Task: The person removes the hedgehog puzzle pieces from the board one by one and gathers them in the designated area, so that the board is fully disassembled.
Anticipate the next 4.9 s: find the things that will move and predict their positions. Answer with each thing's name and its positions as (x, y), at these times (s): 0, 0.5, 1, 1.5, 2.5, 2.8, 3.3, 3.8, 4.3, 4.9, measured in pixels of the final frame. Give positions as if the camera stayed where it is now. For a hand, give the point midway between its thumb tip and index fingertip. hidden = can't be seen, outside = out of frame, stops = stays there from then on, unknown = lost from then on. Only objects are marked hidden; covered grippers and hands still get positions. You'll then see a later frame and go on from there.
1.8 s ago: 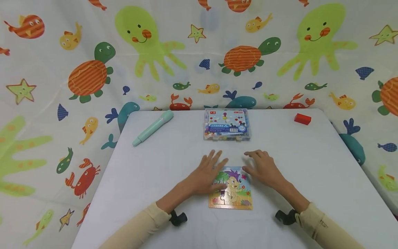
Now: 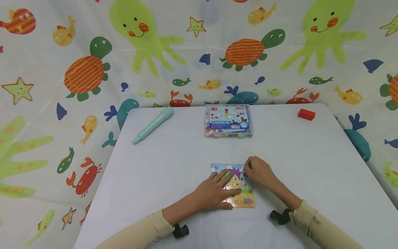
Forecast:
puzzle piece with pink butterfly: (243, 174) (243, 174) (243, 174) (243, 174) (243, 174) (243, 174) (241, 173) (240, 172) (243, 172) (288, 167)
right hand: (244, 169) (242, 164) (242, 166) (242, 167) (240, 166) (241, 166) (241, 166) (239, 167) (242, 169) (286, 161)

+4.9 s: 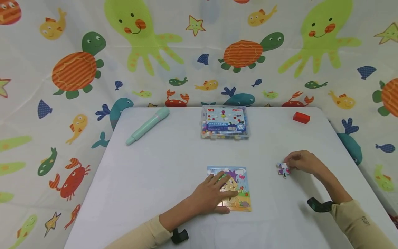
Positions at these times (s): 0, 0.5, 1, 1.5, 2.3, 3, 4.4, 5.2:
puzzle piece with purple hedgehog hair: (229, 174) (229, 174) (229, 174) (229, 174) (228, 175) (270, 173) stops
right hand: (282, 164) (283, 166) (269, 165) (231, 177) (233, 176) (274, 172) (217, 174) (219, 175)

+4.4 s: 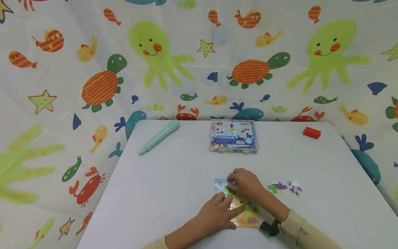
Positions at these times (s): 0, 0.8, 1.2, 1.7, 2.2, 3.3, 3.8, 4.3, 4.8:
puzzle piece with green tree and sky: (222, 187) (222, 186) (228, 186) (264, 190) (263, 187) hidden hidden hidden (263, 187)
puzzle piece with hedgehog face and flower: (246, 200) (246, 200) (246, 200) (246, 200) (246, 200) (246, 200) (247, 200) (247, 200) (300, 205)
right hand: (225, 185) (226, 186) (235, 183) (265, 184) (263, 181) (247, 197) (248, 198) (255, 196) (306, 200)

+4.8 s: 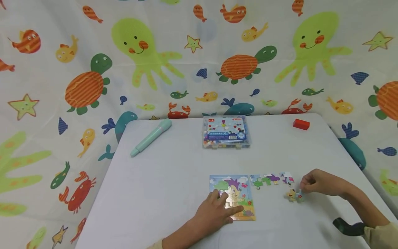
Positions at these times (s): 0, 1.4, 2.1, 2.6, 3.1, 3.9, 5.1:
puzzle piece with beige hedgehog body: (231, 196) (231, 196) (231, 196) (232, 196) (257, 192) (281, 195) (278, 195)

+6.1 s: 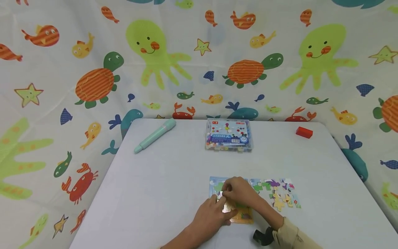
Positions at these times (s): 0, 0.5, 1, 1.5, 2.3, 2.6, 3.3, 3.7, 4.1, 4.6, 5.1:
puzzle piece with purple spines and flower: (220, 196) (226, 192) (264, 202) (261, 202) stops
puzzle piece with gray rock: (244, 214) (244, 214) (244, 214) (244, 214) (244, 214) (244, 214) (242, 211) (279, 210) (303, 222) stops
left hand: (231, 219) (231, 221) (231, 219) (231, 220) (229, 219) (228, 219) (229, 219) (229, 218) (229, 218) (229, 218) (222, 218)
right hand: (220, 194) (232, 191) (266, 198) (263, 197) (251, 198) (239, 203) (240, 206) (277, 207) (300, 214) (296, 213) (293, 211)

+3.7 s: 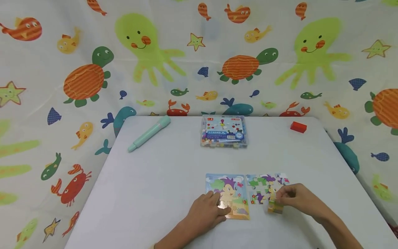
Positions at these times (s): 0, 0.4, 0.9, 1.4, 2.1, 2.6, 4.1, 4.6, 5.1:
puzzle piece with gray rock: (275, 205) (298, 216) stops
puzzle piece with hedgehog feet: hidden (228, 209) (228, 209) (228, 209) (228, 209) (227, 209) (277, 214) stops
left hand: (226, 216) (226, 215) (226, 215) (218, 216) (213, 218) (212, 219) stops
right hand: (273, 202) (295, 209) (291, 208) (289, 206) (232, 211) (233, 213) (284, 215) (259, 206) (216, 205)

